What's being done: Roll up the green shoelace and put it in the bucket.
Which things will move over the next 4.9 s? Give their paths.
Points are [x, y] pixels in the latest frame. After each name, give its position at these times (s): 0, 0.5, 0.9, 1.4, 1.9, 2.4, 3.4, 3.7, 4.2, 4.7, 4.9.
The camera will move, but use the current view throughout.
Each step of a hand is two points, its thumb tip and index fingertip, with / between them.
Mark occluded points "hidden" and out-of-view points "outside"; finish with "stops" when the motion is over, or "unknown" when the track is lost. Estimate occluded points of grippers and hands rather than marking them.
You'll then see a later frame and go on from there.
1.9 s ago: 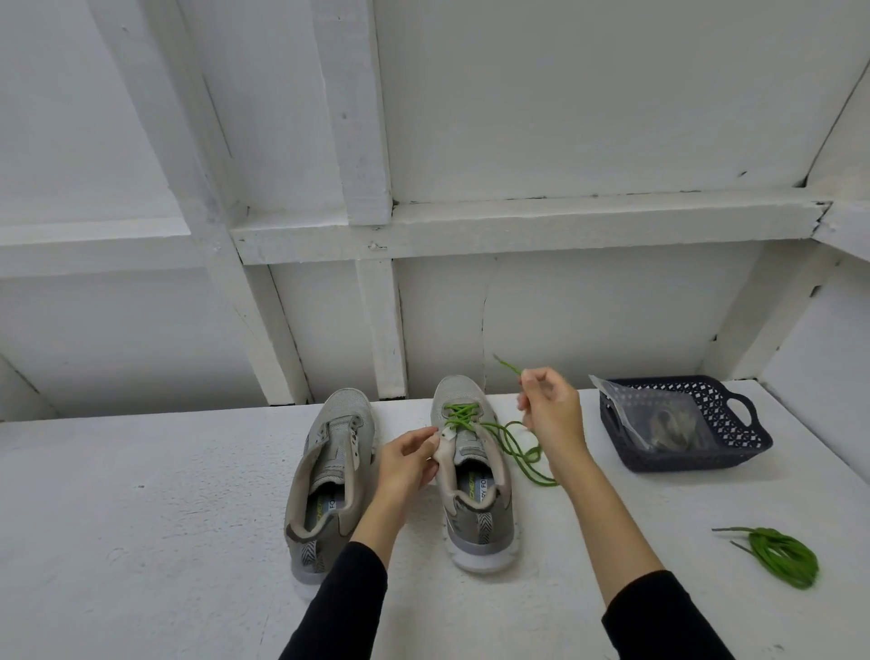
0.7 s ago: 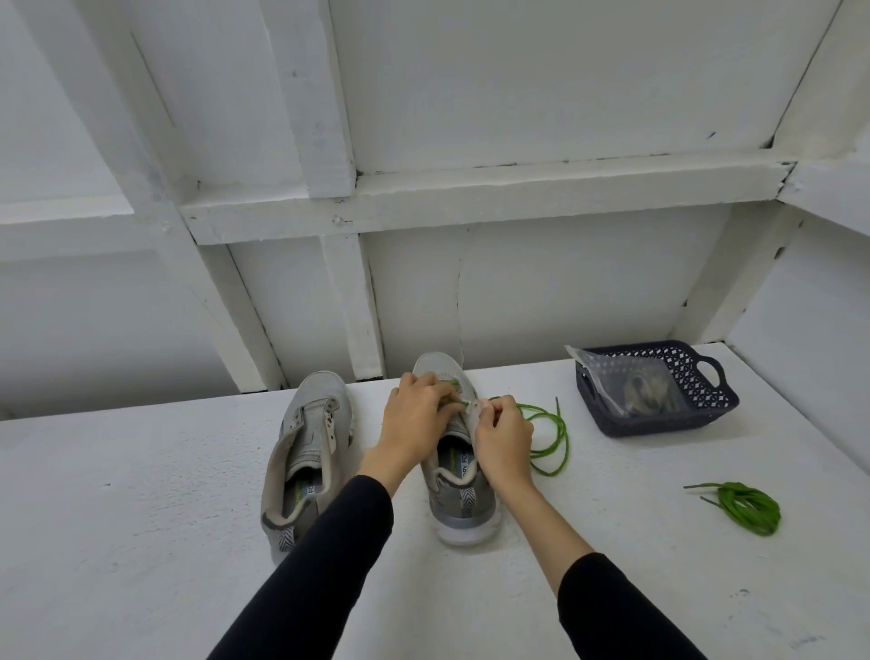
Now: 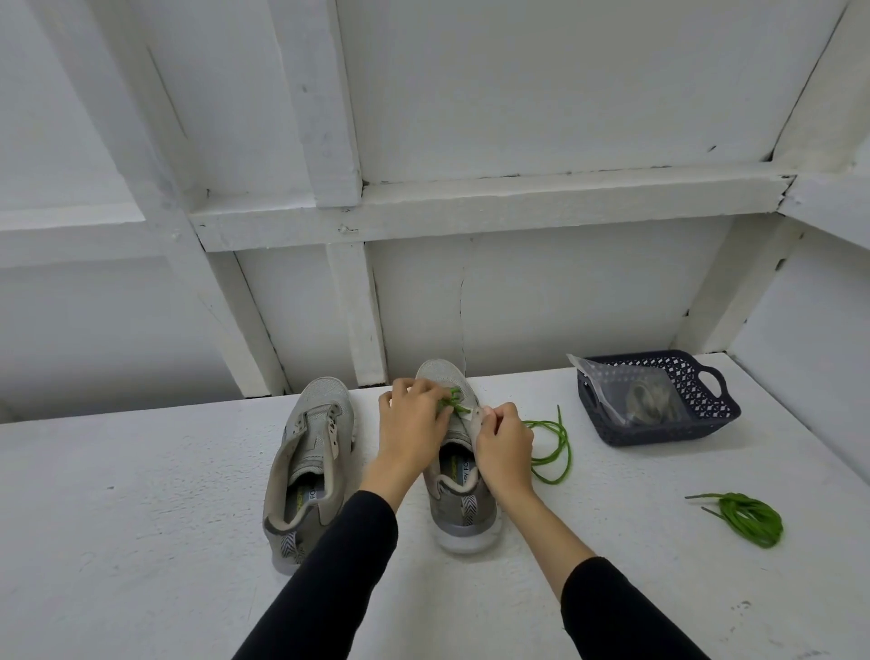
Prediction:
green shoelace (unrolled): [454, 400] [454, 398] [452, 400] [445, 397] [439, 400] [442, 397] [445, 398] [445, 398] [434, 404] [454, 403] [439, 405]
left hand: [449, 398]/[451, 389] [438, 381]/[447, 392] [444, 379]/[446, 384] [420, 374]/[429, 385] [349, 364]/[354, 377] [419, 389]/[417, 391] [420, 402]/[420, 412] [417, 415]/[421, 421] stops
right hand: [490, 407]/[486, 423] [491, 407]/[488, 423] [491, 409]/[487, 426] [493, 407]/[487, 425] [493, 408]/[488, 425] [491, 407]/[488, 424] [476, 400]/[486, 418] [460, 404]/[470, 410] [443, 404]/[439, 409] [498, 389]/[491, 378] [448, 398]/[436, 389]

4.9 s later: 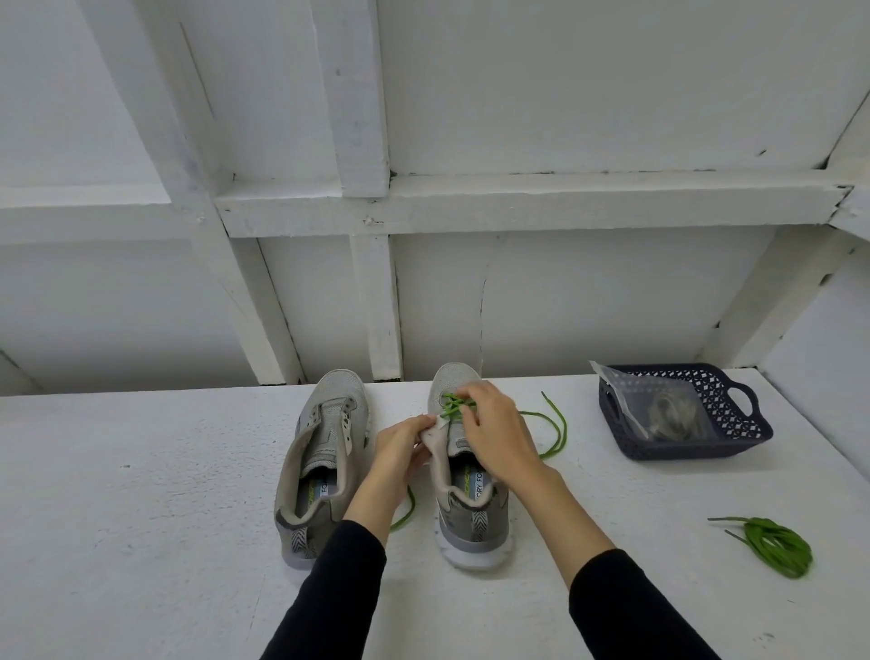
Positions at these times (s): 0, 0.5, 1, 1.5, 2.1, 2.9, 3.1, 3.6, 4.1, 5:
green shoelace (unrolled): [455, 406] [470, 400] [484, 415] [454, 406] [490, 414] [471, 409] [461, 404] [461, 404] [466, 403] [468, 401]
left hand: [434, 420]/[437, 422] [433, 419]/[437, 420] [433, 424]/[430, 402] [434, 426]/[420, 405] [435, 422]/[419, 407] [433, 422]/[428, 416] [432, 424]/[433, 420] [445, 410]/[445, 423] [457, 401]/[461, 386] [448, 372]/[447, 356]
right hand: [465, 400]/[453, 389] [509, 370]/[503, 380] [516, 422]/[512, 421] [459, 407]/[457, 416] [529, 368]/[527, 389] [503, 397]/[524, 395] [471, 404]/[486, 405] [499, 407]/[498, 430] [504, 407]/[503, 440] [509, 406]/[502, 430]

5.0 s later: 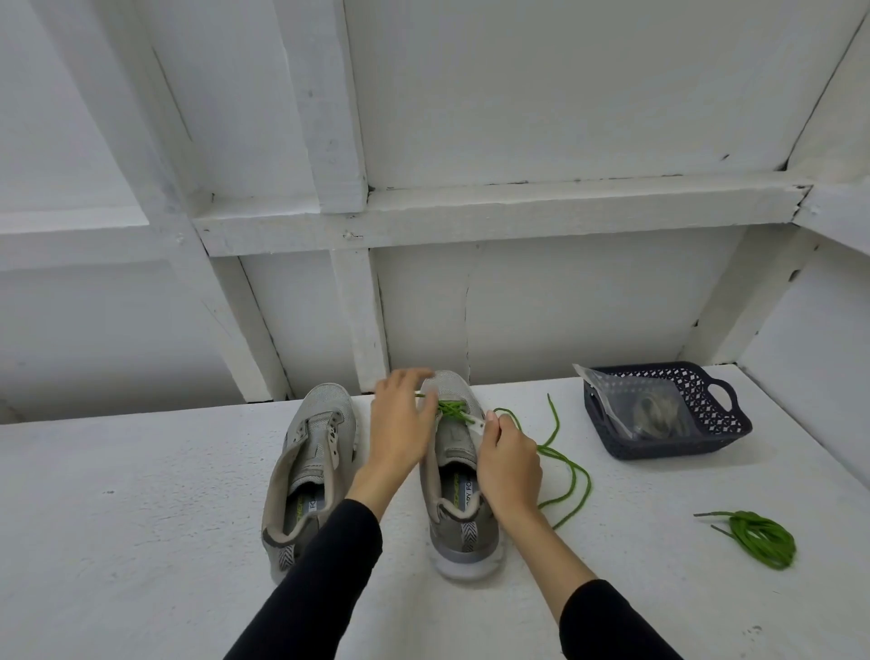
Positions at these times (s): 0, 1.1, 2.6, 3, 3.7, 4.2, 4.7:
left hand: [433, 381]/[432, 366] [455, 407]/[455, 395] [451, 412]/[445, 410] [377, 400]/[382, 406] [437, 410]/[431, 417] [436, 409]/[433, 418] [414, 413]/[416, 425]
right hand: [495, 412]/[489, 436] [496, 412]/[490, 438] [496, 413]/[491, 437] [495, 413]/[491, 437] [477, 413]/[482, 424] [472, 409]/[478, 413] [488, 413]/[494, 424]

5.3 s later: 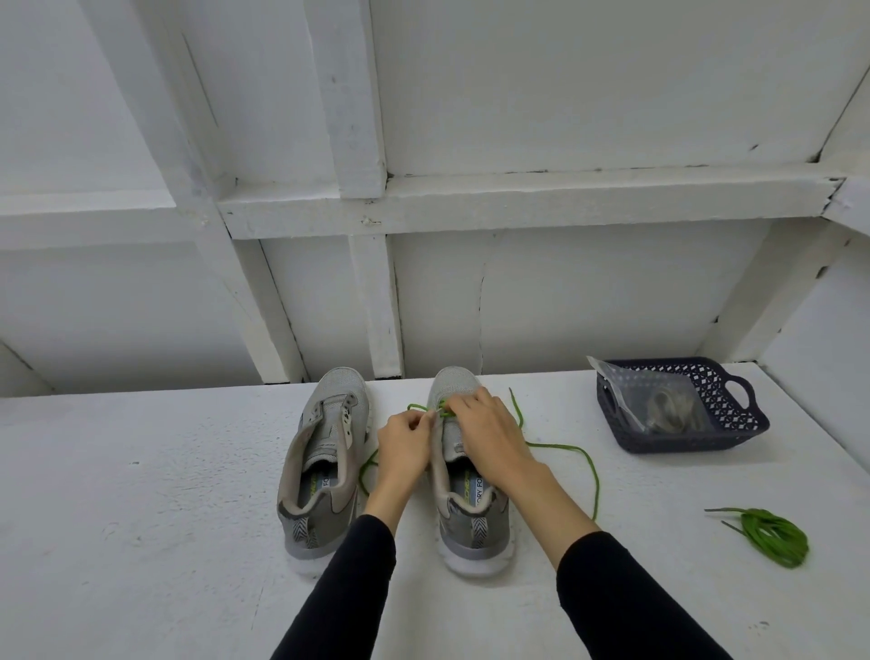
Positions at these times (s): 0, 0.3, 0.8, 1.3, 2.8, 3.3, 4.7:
green shoelace (unrolled): [447, 410] [454, 406] [470, 408] [447, 406] [449, 404] [458, 404] [481, 403]
left hand: [429, 411]/[435, 436] [430, 410]/[438, 430] [429, 409]/[436, 423] [423, 413]/[435, 431] [403, 376]/[405, 376] [438, 390]/[438, 402] [437, 416]/[445, 423]
right hand: [472, 427]/[446, 399] [457, 408]/[455, 409] [507, 379]/[498, 373] [452, 405]/[452, 419] [470, 419]/[456, 394] [463, 412]/[456, 418] [514, 364]/[490, 378]

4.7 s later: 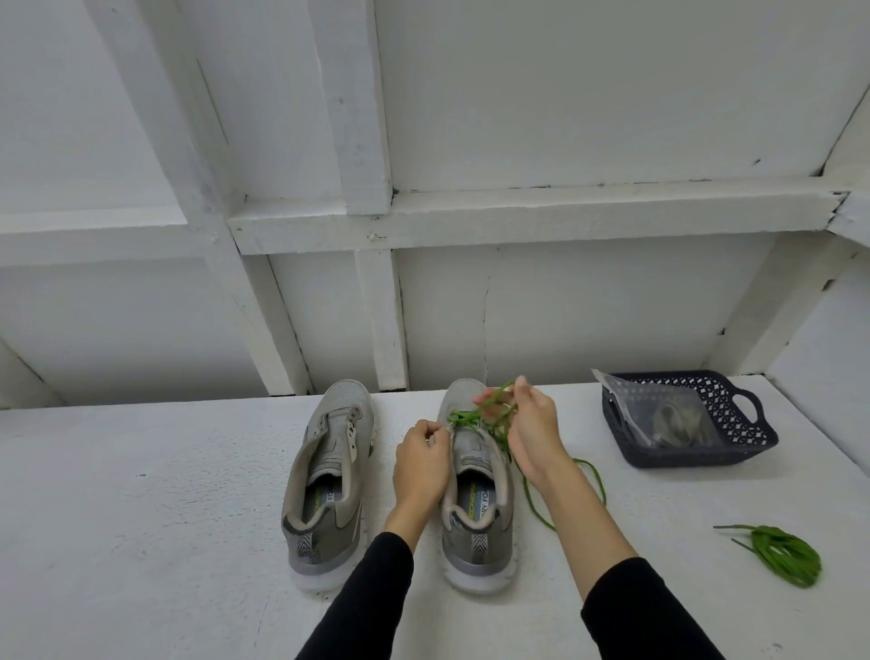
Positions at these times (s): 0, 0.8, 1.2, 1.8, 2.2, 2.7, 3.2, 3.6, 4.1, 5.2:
green shoelace (unrolled): [487, 416] [493, 427] [477, 419] [457, 426] [452, 422] [456, 423] [459, 424] [432, 418] [453, 424] [458, 425]
gray sneaker with green lacing: [474, 489] [474, 488] [474, 488] [449, 496] stops
left hand: [443, 429]/[451, 436] [441, 433]/[449, 437] [452, 429]/[445, 450] [425, 441]/[455, 403] [439, 408]/[443, 421] [443, 411]/[449, 395] [448, 413]/[451, 425] [361, 359]/[370, 363] [448, 419]/[447, 424] [449, 426]/[447, 423]
right hand: [519, 378]/[496, 391] [522, 417]/[514, 424] [496, 431]/[500, 450] [484, 435]/[480, 459] [484, 435]/[484, 454] stops

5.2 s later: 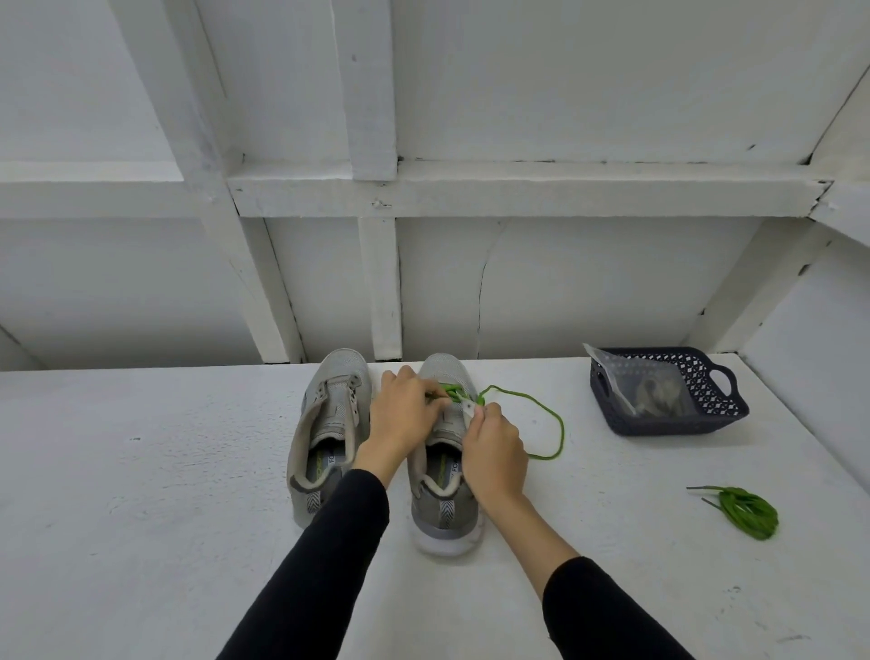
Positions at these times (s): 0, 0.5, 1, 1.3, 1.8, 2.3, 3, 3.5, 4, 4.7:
green shoelace (unrolled): [457, 393] [441, 391] [440, 390] [451, 392] [451, 392] [443, 391] [464, 390] [450, 393] [440, 395] [483, 404]
gray sneaker with green lacing: [444, 459] [444, 459] [445, 460] [446, 458] [460, 461] stops
left hand: [448, 394]/[445, 391] [373, 322]/[381, 337] [419, 382]/[419, 375] [435, 396]/[431, 389] [414, 396]/[413, 401] [421, 404]/[432, 411] stops
right hand: [483, 406]/[483, 419] [487, 406]/[486, 419] [483, 406]/[480, 425] [475, 400]/[476, 418] [508, 408]/[514, 431] [456, 378]/[447, 379] [490, 379]/[487, 376] [465, 370]/[455, 366] [450, 392]/[445, 398] [514, 421]/[510, 421]

